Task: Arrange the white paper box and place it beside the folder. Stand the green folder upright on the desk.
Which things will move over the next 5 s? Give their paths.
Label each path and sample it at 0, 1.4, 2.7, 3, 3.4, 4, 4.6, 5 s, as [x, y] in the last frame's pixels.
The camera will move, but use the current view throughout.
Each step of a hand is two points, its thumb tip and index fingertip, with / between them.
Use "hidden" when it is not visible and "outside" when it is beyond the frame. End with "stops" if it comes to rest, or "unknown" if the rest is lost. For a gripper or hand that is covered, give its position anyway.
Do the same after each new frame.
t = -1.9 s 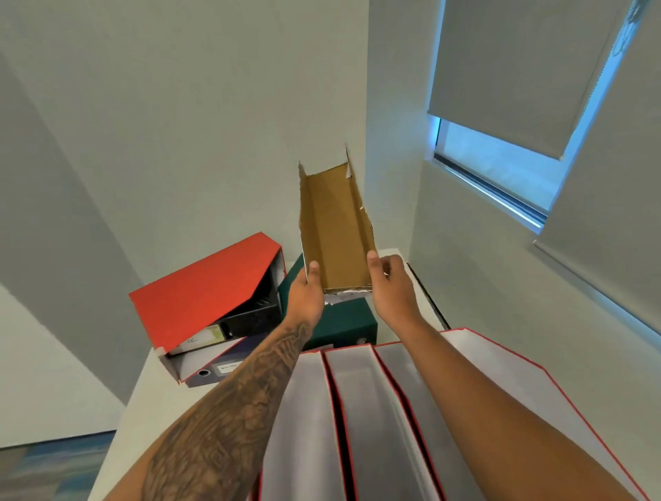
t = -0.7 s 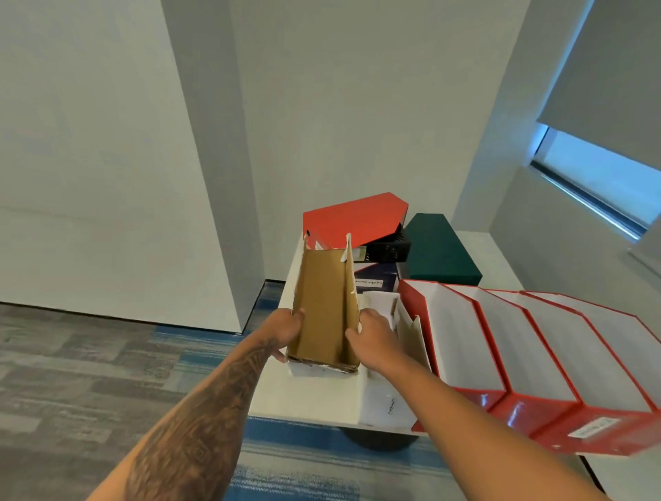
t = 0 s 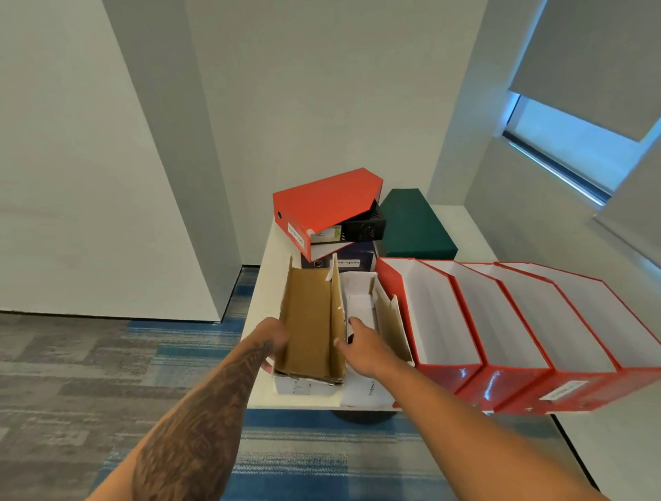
white paper box with brown interior: [309, 329] [317, 329] [414, 215] stops
green folder: [413, 225] [413, 225] [419, 218] [431, 219] [455, 202] [479, 215] [503, 218] [506, 219]
left hand: [288, 328]/[286, 336] [307, 290]/[291, 283] [408, 242]/[395, 245] [418, 239]/[411, 245] [463, 205]/[463, 216] [484, 223]/[475, 222] [510, 222]/[509, 226] [515, 226]/[513, 229]
right hand: [333, 334]/[342, 315] [344, 309]/[351, 306] [433, 249]/[435, 244] [440, 245]/[449, 242] [453, 214]/[458, 225] [513, 211]/[505, 222] [544, 223]/[534, 232] [551, 226]/[540, 234]

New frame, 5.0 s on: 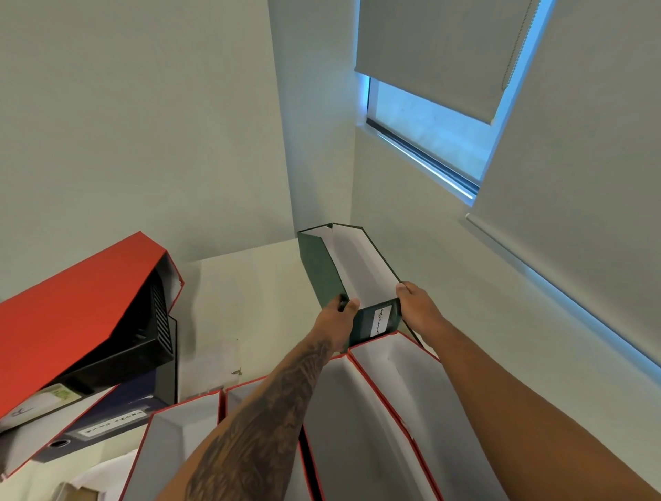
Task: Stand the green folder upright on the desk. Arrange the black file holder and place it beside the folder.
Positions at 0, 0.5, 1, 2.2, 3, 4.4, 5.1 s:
green folder: [349, 279] [338, 289] stops
black slotted file holder: [122, 351] [122, 351] [122, 351] [167, 332] [155, 262] [202, 263] [217, 260]
red folder: [77, 322] [77, 322] [54, 330] [54, 327] [49, 344] stops
left hand: [354, 299]/[355, 301] [308, 295]/[292, 291] [99, 355]/[96, 342] [33, 393]/[33, 378] [169, 274]/[182, 272] [130, 295]/[152, 299] [227, 329]/[170, 288]
right hand: [404, 286]/[393, 298] [361, 273]/[367, 261] [163, 348]/[184, 337] [205, 306]/[235, 310] [134, 345]/[189, 277] [267, 252]/[263, 237] [166, 215]/[178, 194]

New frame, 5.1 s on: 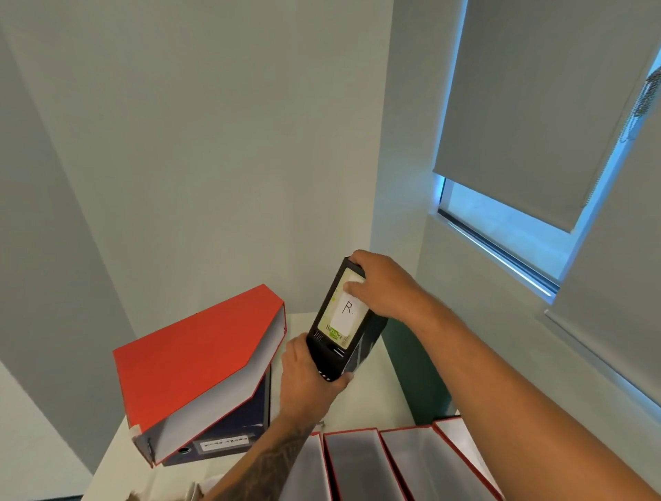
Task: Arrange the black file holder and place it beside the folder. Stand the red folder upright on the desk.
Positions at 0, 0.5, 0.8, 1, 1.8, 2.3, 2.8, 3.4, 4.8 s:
green folder: [418, 372] [418, 372] [418, 372] [418, 372] [436, 353] [440, 345] stops
black slotted file holder: [349, 318] [375, 337] [386, 364] [393, 369] [406, 379] [403, 376] stops
red folder: [198, 364] [198, 364] [198, 364] [198, 364] [198, 364] [198, 364] [204, 352] [207, 351] [287, 324]
left hand: [357, 374]/[318, 334] [354, 303]/[356, 312] [385, 331]/[385, 334] [391, 347]/[394, 346] [398, 357]/[400, 354] [388, 345]/[373, 343] [236, 362]/[228, 351] [160, 422]/[147, 409] [246, 334]/[249, 334]
right hand: [342, 284]/[347, 270] [381, 322]/[371, 310] [392, 356]/[382, 349] [399, 368]/[391, 364] [475, 376]/[479, 362] [473, 362]/[485, 347] [291, 366]/[293, 353] [193, 379]/[194, 378] [304, 334]/[301, 315]

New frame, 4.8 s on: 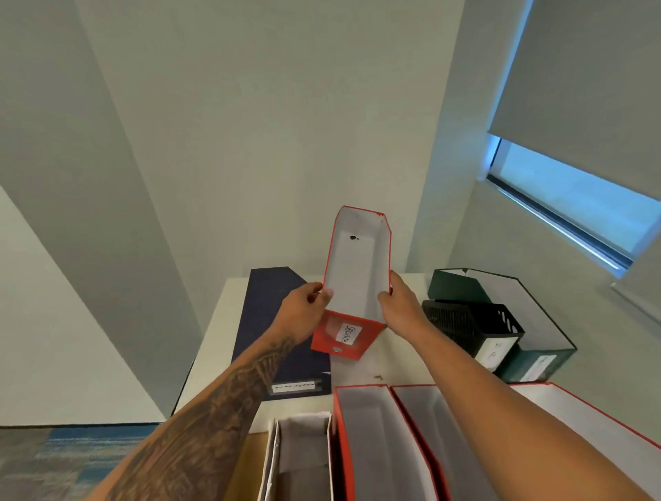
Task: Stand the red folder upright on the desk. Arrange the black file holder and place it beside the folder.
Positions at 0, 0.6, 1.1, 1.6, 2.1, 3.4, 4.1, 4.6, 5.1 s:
red folder: [355, 281] [400, 314] [406, 324] [419, 325] stops
black file holder with round holes: hidden hidden hidden hidden hidden hidden [261, 348] [258, 339] [280, 329]
dark blue folder: [274, 325] [274, 325] [274, 325] [274, 325] [274, 325] [247, 333] [247, 340] [246, 337] [240, 333]
left hand: [330, 287]/[327, 287] [382, 327]/[381, 321] [390, 334]/[384, 328] [407, 334]/[395, 328] [395, 331]/[379, 326] [275, 397]/[235, 361] [238, 373]/[234, 365] [221, 370]/[225, 373] [239, 361]/[237, 365]
right hand: [383, 290]/[377, 272] [426, 316]/[423, 297] [466, 296]/[475, 276] [498, 322]/[495, 300] [466, 299]/[474, 287] [266, 363]/[258, 373] [246, 359]/[263, 357] [229, 354]/[262, 345] [296, 325]/[309, 327]

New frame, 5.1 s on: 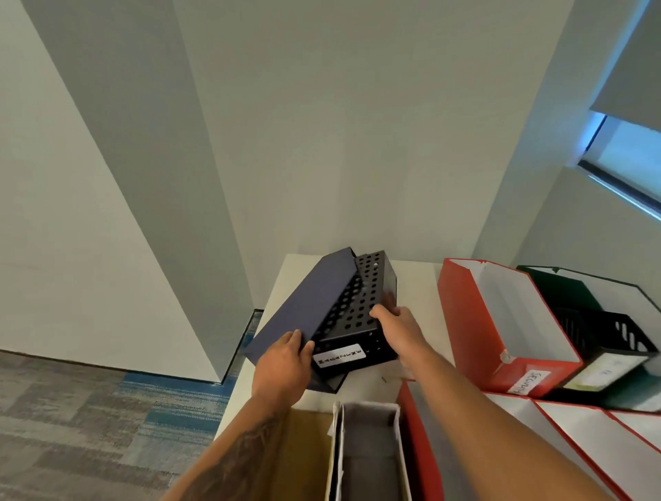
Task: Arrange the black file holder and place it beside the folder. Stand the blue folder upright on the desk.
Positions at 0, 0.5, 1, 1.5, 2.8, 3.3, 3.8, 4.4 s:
black file holder with round holes: [358, 312] [425, 293] [430, 288] [440, 306] [453, 328] [452, 329] [439, 324] [439, 324]
dark blue folder: [306, 310] [317, 313] [317, 317] [317, 317] [317, 317] [317, 317] [321, 312] [323, 313]
left hand: [311, 339]/[307, 343] [350, 372]/[335, 354] [372, 318]/[398, 324] [390, 315]/[403, 324] [422, 342]/[425, 341] [421, 344]/[424, 344] [384, 336]/[380, 333] [336, 376]/[317, 351]
right hand: [371, 310]/[383, 312] [463, 306]/[457, 307] [467, 304]/[449, 307] [461, 304]/[459, 290] [482, 327]/[486, 309] [474, 328]/[471, 315] [434, 319]/[439, 292] [334, 363]/[342, 355]

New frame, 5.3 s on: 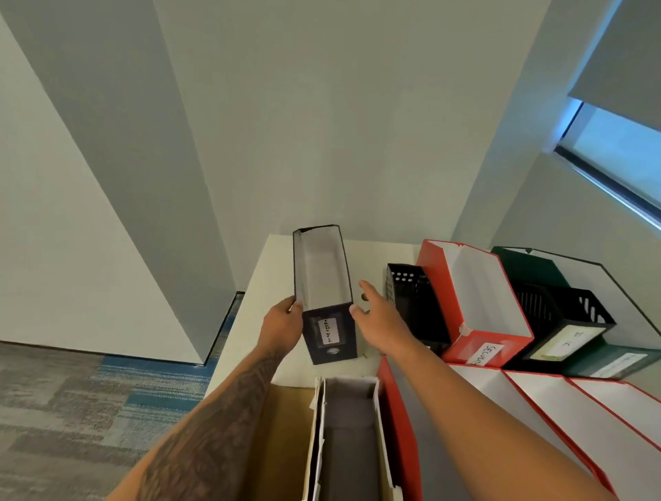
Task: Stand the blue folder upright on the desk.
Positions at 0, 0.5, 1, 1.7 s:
dark blue folder: [323, 291] [357, 297] [365, 293] [370, 297]
left hand: [299, 300]/[306, 305] [327, 302]/[327, 301] [340, 296]/[339, 297] [348, 302]/[344, 302]
right hand: [351, 304]/[360, 277] [380, 310]/[377, 298] [391, 304]/[401, 295] [398, 308]/[401, 299]

